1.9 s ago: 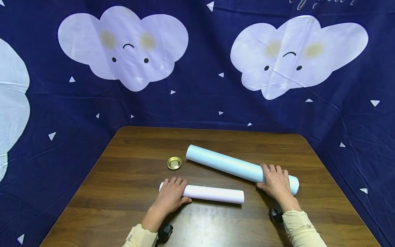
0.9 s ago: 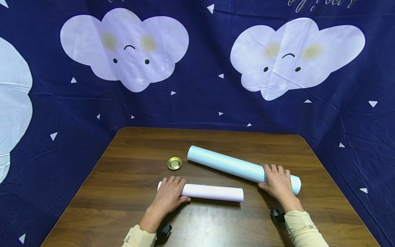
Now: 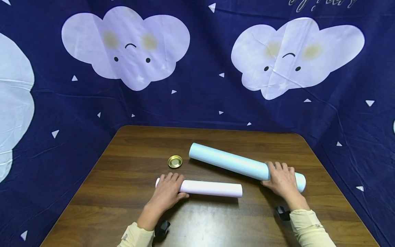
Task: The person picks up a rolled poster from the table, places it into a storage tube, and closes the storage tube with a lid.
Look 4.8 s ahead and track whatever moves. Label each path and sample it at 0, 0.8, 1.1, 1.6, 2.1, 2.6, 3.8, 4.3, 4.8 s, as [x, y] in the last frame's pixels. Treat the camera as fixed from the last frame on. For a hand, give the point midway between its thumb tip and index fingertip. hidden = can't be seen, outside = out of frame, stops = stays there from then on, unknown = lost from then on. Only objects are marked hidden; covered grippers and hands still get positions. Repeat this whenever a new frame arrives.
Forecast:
white rolled poster: [199, 188] [194, 185] [192, 183] [187, 181] [184, 179] [180, 177] [171, 172] [168, 169] [165, 168]
light blue storage tube: [246, 167] [252, 167] [255, 167] [259, 167] [262, 166] [268, 166] [278, 167] [282, 168] [283, 169]
left hand: [186, 189] [182, 186] [180, 185] [174, 182] [170, 180] [168, 179] [159, 175] [156, 173] [154, 171]
right hand: [266, 173] [272, 173] [275, 173] [280, 174] [284, 173] [288, 173] [300, 173] [305, 174] [307, 175]

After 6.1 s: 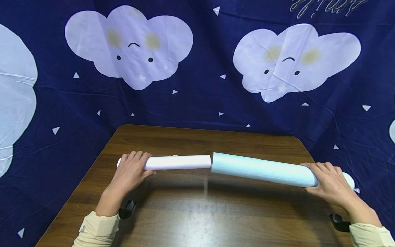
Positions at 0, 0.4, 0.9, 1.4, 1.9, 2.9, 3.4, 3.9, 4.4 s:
white rolled poster: [164, 163] [165, 164] [168, 164] [172, 164] [176, 165] [183, 165] [188, 165] [191, 165] [188, 165]
light blue storage tube: [281, 172] [280, 172] [278, 173] [276, 173] [274, 173] [267, 172] [265, 172] [262, 172] [258, 171]
left hand: [153, 165] [153, 165] [156, 166] [159, 166] [163, 166] [170, 166] [174, 166] [178, 166] [181, 166]
right hand: [304, 177] [303, 178] [301, 178] [300, 178] [297, 177] [290, 176] [288, 176] [285, 176] [281, 174]

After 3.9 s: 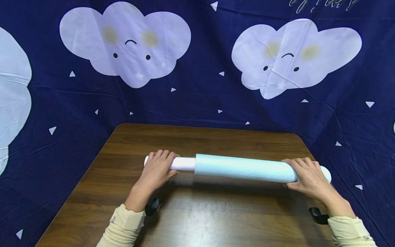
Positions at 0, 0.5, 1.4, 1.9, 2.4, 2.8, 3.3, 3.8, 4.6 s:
white rolled poster: [190, 164] [187, 164] [184, 163] [184, 163] [184, 163] [184, 163] [181, 163] [177, 163] [175, 164]
light blue storage tube: [262, 170] [257, 169] [254, 168] [254, 167] [254, 167] [255, 167] [256, 167] [257, 167] [259, 169]
left hand: [177, 165] [180, 165] [185, 165] [185, 164] [185, 165] [184, 164] [178, 163] [170, 162] [161, 163]

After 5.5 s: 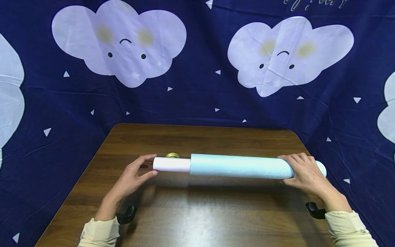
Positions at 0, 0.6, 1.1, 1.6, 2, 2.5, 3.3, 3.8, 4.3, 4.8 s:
white rolled poster: [173, 165] [174, 166] [176, 166] [179, 167] [182, 167] [186, 167] hidden hidden hidden hidden
left hand: [157, 165] [157, 166] [162, 166] [170, 167] [177, 168] [185, 167] [190, 167] [191, 167] [192, 167] [187, 165]

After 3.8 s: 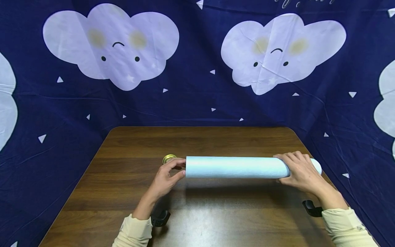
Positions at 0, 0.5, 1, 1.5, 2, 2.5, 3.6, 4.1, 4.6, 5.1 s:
left hand: [187, 168] [188, 168] [183, 166] [172, 159] stops

